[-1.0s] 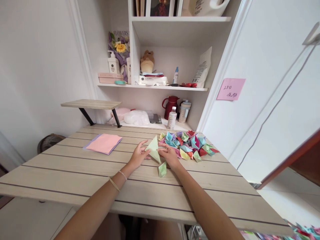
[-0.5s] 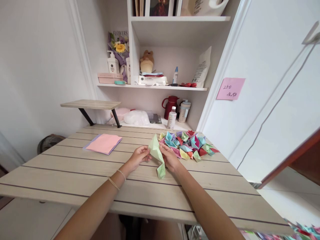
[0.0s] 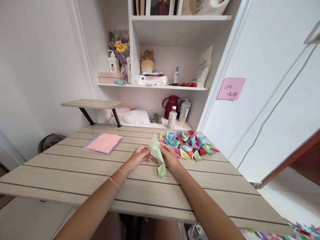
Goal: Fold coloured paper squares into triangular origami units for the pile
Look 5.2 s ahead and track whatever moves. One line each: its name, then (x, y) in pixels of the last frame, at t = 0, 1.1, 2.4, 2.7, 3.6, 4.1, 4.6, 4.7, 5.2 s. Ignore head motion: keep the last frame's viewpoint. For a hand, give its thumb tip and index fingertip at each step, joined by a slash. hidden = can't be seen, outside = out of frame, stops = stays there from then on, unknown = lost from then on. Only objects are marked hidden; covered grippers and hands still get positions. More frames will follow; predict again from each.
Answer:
light green origami paper: (155, 149) (153, 155) (150, 149) (150, 150) (155, 148) (154, 151) stops
right hand: (159, 148)/(157, 146) (158, 152)/(158, 153) (156, 153)/(153, 149) (155, 154)/(154, 151) (158, 150)/(158, 148) (158, 149)/(156, 151) (158, 151)/(157, 147) (156, 153)/(156, 148) (155, 154)/(154, 147)

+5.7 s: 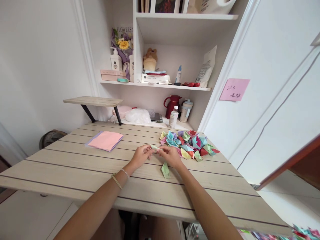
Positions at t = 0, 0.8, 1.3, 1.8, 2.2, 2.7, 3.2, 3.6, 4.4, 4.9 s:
light green origami paper: (154, 149) (156, 152) (155, 155) (154, 155) (154, 157) (152, 154) (154, 151) (150, 145) (156, 142) (184, 139)
left hand: (155, 151)/(154, 152) (156, 151)/(154, 153) (156, 154)/(156, 157) (154, 152)/(154, 156) (155, 154)/(154, 155) (152, 148)/(151, 149) (155, 154)/(153, 151) (150, 148)/(148, 144) (152, 149)/(152, 145) (117, 143)/(112, 143)
right hand: (158, 151)/(156, 152) (162, 153)/(159, 151) (158, 153)/(156, 151) (158, 153)/(158, 155) (158, 154)/(156, 155) (158, 156)/(156, 157) (158, 153)/(157, 154) (157, 152)/(157, 148) (158, 150)/(157, 150) (183, 140)/(186, 137)

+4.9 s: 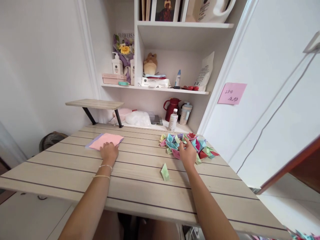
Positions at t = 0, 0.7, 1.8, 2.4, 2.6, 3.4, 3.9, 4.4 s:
salmon pink paper square: (106, 140) hidden (133, 135) (147, 141) (150, 143) (147, 147) (152, 153) (154, 148)
bright pink paper square: hidden hidden (145, 158) (141, 174) stops
right hand: (183, 143)/(185, 139) (169, 145)/(168, 143) (156, 159)/(155, 152) (155, 156)/(158, 140) (158, 153)/(160, 141) (156, 159)/(156, 143) (156, 163)/(153, 161) (158, 152)/(161, 143)

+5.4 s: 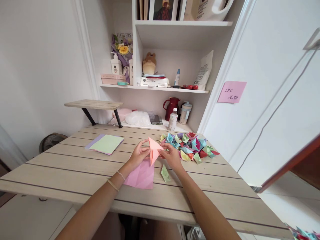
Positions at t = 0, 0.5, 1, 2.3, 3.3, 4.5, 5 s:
left hand: (151, 151)/(149, 141) (154, 155)/(148, 140) (152, 156)/(152, 143) (154, 153)/(152, 143) (154, 155)/(153, 143) (154, 158)/(155, 147) (148, 155)/(152, 151)
right hand: (159, 150)/(160, 147) (156, 154)/(156, 147) (157, 151)/(157, 144) (158, 150)/(155, 148) (159, 155)/(155, 151) (158, 155)/(155, 148) (153, 157)/(149, 146)

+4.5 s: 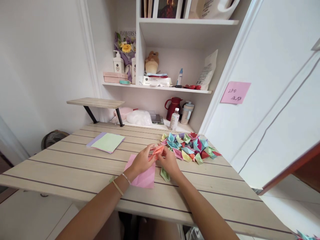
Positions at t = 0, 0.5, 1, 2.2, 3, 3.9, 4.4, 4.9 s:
left hand: (155, 157)/(156, 146) (149, 154)/(153, 150) (149, 153)/(154, 144) (152, 153)/(151, 152) (155, 155)/(153, 144) (155, 159)/(154, 152) (157, 162)/(153, 143) (156, 161)/(152, 143)
right hand: (160, 154)/(157, 147) (154, 157)/(151, 146) (159, 155)/(160, 142) (165, 154)/(163, 155) (159, 154)/(158, 147) (158, 157)/(155, 156) (160, 158)/(154, 153) (159, 158)/(154, 152)

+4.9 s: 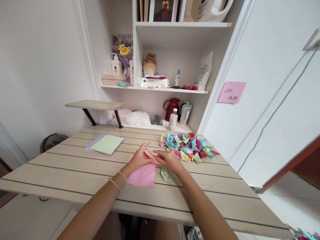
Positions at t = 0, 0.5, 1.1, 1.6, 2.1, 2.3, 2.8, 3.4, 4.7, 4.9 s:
salmon pink paper square: (152, 157) (153, 157) (158, 153) (154, 154) (155, 150) (156, 151) (155, 154) stops
left hand: (155, 162)/(150, 144) (156, 162)/(153, 145) (157, 159)/(157, 159) (152, 154)/(152, 149) (152, 153)/(151, 150) (152, 153)/(152, 151) (152, 152)/(152, 146) (154, 156)/(153, 148) (152, 154)/(149, 144) (153, 154)/(152, 150)
right hand: (158, 159)/(153, 153) (156, 159)/(153, 155) (161, 155)/(159, 157) (159, 154)/(155, 148) (160, 153)/(159, 151) (160, 152)/(158, 151) (160, 151)/(156, 151) (157, 156)/(154, 149) (156, 155)/(155, 157) (156, 154)/(155, 158)

